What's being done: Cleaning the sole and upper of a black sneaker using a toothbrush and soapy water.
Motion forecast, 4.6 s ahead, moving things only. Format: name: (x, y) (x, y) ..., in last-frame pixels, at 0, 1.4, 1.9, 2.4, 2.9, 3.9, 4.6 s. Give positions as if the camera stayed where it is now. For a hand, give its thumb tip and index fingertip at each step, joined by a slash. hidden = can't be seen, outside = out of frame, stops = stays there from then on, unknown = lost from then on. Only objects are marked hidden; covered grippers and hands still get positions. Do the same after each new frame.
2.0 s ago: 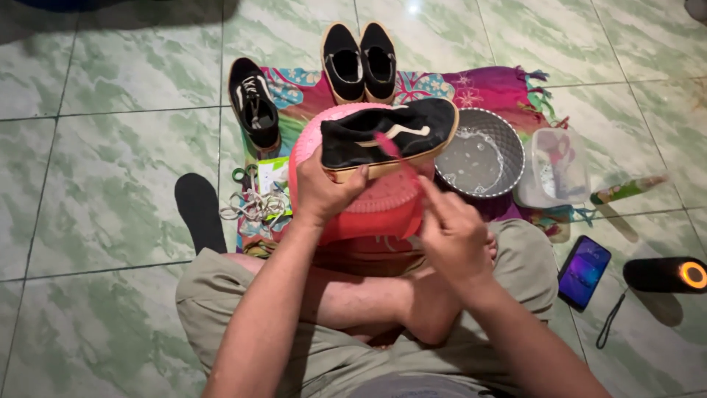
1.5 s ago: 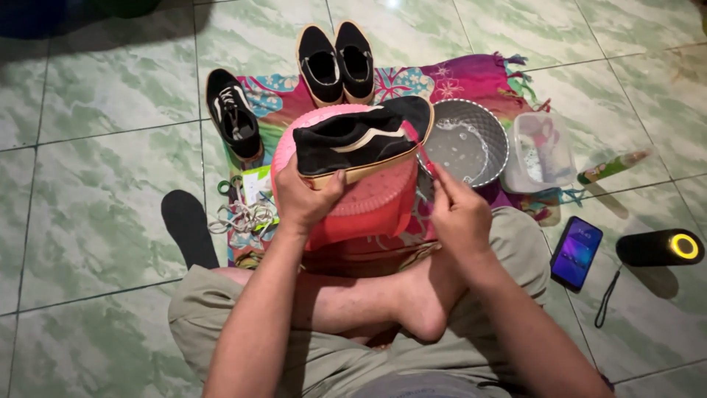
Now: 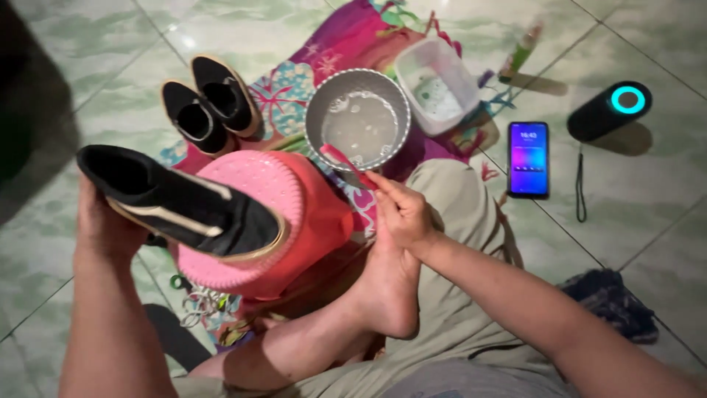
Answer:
black sneaker with white stripe: (182, 205) (147, 216) (207, 189) (202, 187) (219, 191) (216, 190) (224, 182)
pink toothbrush: (351, 168) hidden (375, 144) (364, 146) (354, 133) (271, 168) (272, 169)
left hand: (84, 166)/(132, 165) (219, 260)/(154, 253) (209, 271)/(196, 232) (172, 274)/(175, 245) (231, 265)/(190, 233) (163, 286)/(189, 250) (165, 278)/(193, 246)

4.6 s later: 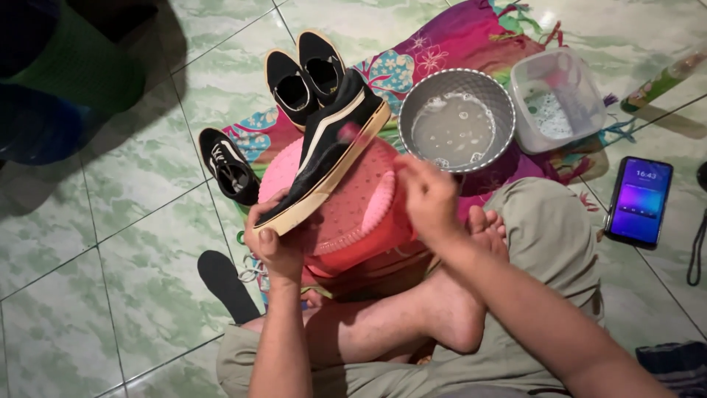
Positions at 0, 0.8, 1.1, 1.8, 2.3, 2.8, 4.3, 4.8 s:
black sneaker with white stripe: (328, 151) (329, 155) (334, 155) (333, 160) (330, 160) (327, 156) (309, 188) (330, 173)
pink toothbrush: (372, 147) (348, 169) (363, 155) (392, 139) (395, 135) (388, 136) (394, 138) (453, 115)
left hand: (265, 232)/(286, 207) (267, 237)/(285, 210) (273, 239)/(289, 212) (272, 245)/(286, 216) (266, 244)/(281, 216) (259, 243)/(276, 214) (227, 226)/(222, 187) (300, 224)/(303, 185)
right hand: (403, 176)/(393, 166) (387, 181)/(378, 172) (398, 173)/(387, 166) (409, 167)/(409, 160) (412, 170)/(410, 154) (411, 166)/(404, 152) (387, 174)/(388, 158) (424, 150)/(415, 149)

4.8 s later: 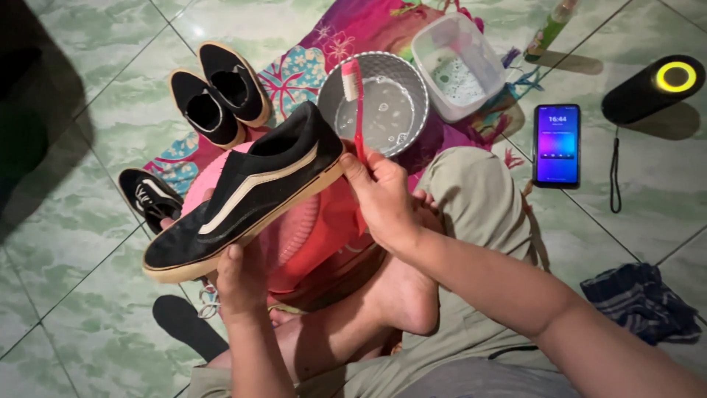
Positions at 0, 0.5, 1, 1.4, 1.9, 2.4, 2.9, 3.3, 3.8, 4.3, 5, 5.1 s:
black sneaker with white stripe: (252, 193) (210, 215) (206, 209) (186, 217) (193, 215) (196, 214) (200, 212) (197, 215) (198, 223) (197, 224) (198, 231) (195, 235)
pink toothbrush: (358, 111) (388, 123) (407, 143) (414, 146) (408, 125) (306, 173) (309, 177) (304, 189) (281, 222) (293, 212) (279, 236) (281, 229)
left hand: (235, 250)/(234, 209) (137, 244)/(155, 199) (142, 246)/(150, 206) (118, 264)/(136, 211) (128, 259)/(141, 209) (133, 254)/(146, 204) (145, 246)/(157, 198) (141, 247)/(157, 200) (139, 247)/(160, 201) (136, 251)/(151, 208) (143, 247)/(161, 204) (140, 247)/(158, 204)
right hand: (337, 151)/(332, 151) (408, 130)/(401, 129) (424, 144)/(428, 141) (425, 153)/(429, 146) (426, 149)/(425, 135) (338, 172)/(328, 169) (340, 168)/(330, 166) (335, 175)/(326, 172) (316, 199)/(308, 197) (325, 195)/(318, 194) (310, 213)/(300, 212) (313, 208)/(303, 207)

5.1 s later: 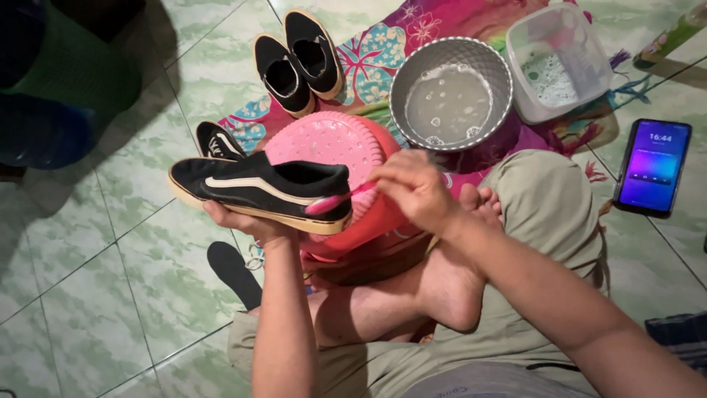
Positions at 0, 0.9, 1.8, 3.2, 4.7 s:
black sneaker with white stripe: (263, 190) (280, 176) (277, 178) (269, 190) (275, 197)
pink toothbrush: (342, 197) (299, 219) (317, 205) (291, 210) (291, 220)
left hand: (215, 194)/(233, 155) (248, 172)/(290, 156) (244, 179)/(280, 162) (243, 191)/(283, 168) (266, 194)/(294, 188)
right hand: (376, 181)/(367, 179) (341, 188)/(333, 191) (359, 185)/(353, 189) (335, 193)/(321, 194) (331, 204)/(318, 204)

